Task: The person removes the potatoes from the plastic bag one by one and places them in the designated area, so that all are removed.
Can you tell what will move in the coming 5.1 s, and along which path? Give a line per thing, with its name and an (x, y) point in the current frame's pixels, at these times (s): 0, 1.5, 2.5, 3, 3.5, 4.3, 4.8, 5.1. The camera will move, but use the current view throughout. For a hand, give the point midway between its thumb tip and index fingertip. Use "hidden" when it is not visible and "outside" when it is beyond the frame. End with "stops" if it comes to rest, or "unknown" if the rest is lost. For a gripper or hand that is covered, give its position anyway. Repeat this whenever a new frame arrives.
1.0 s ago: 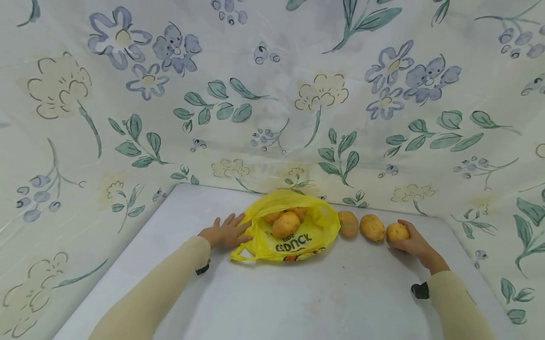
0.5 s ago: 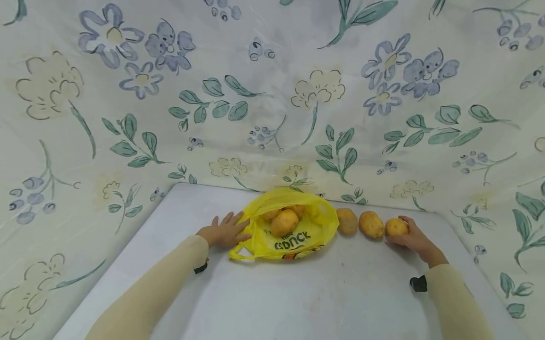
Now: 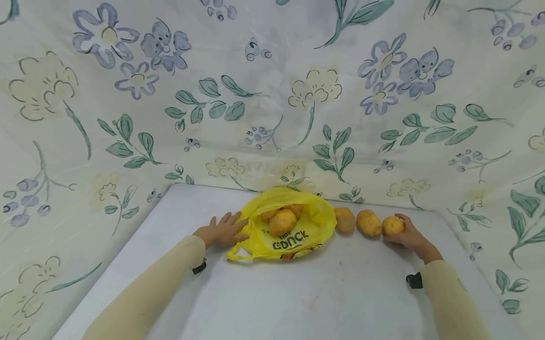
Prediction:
yellow plastic bag: (286, 230) (271, 235) hidden hidden (271, 236) stops
right hand: (375, 224) (374, 225) (375, 223) (375, 223) (376, 224) (381, 226) (394, 210) (395, 206)

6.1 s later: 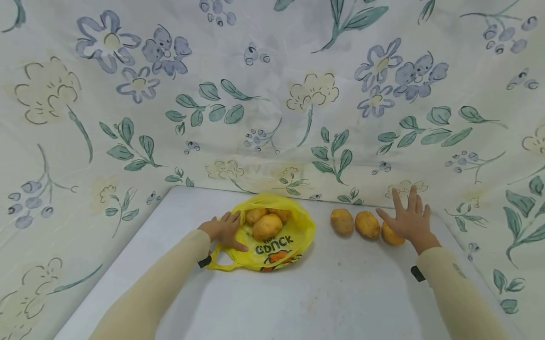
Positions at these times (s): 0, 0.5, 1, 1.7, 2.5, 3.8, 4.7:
right hand: (370, 199) (349, 196) (334, 196) unknown

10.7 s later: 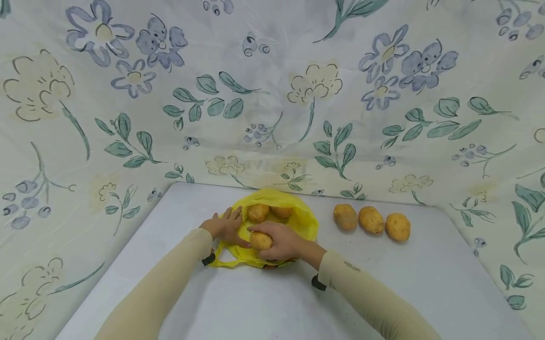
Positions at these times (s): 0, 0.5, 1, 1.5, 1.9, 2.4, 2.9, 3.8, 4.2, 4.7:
large yellow potato: (261, 241) (265, 242) (277, 238) (286, 234) (292, 239) (305, 236) (316, 230) (332, 231) (340, 236) (344, 245)
right hand: (241, 240) (244, 242) (254, 238) (263, 233) (271, 239) (283, 236) (294, 228) (311, 227) (318, 232) (323, 241)

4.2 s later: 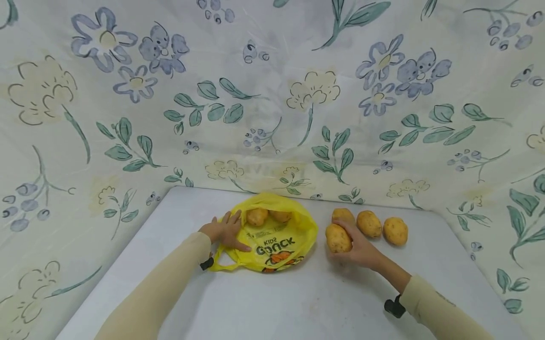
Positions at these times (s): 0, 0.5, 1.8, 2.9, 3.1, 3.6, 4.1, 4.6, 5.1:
large yellow potato: (338, 239) (343, 248) (345, 251) stops
right hand: (317, 235) (322, 244) (326, 247) (351, 235) (352, 235) (362, 234) (352, 233) (340, 227) (320, 226)

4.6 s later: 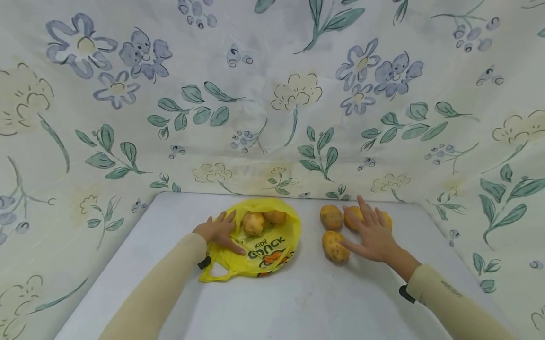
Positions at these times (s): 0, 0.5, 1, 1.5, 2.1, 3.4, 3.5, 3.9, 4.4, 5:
right hand: (328, 224) (308, 223) (281, 226) (260, 233) (251, 236) unknown

